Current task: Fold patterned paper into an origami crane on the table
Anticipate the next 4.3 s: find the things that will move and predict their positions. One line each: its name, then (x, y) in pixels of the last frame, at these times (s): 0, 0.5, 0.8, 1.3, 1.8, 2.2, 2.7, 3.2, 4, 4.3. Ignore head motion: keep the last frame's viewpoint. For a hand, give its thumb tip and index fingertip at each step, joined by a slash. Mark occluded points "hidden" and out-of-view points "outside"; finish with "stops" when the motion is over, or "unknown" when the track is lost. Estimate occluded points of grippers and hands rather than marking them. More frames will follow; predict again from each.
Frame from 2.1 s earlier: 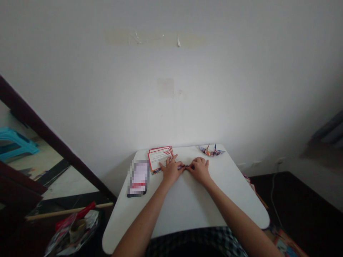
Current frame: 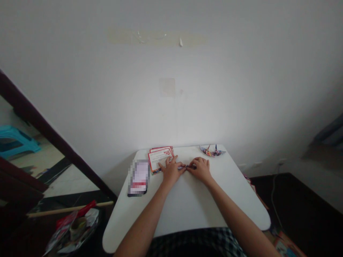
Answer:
right hand: (188, 168)/(190, 166) (189, 168)/(188, 166) (191, 169)/(189, 166) (192, 168)/(189, 165) (190, 168)/(188, 167) (190, 168)/(187, 167) (192, 163)/(192, 163) stops

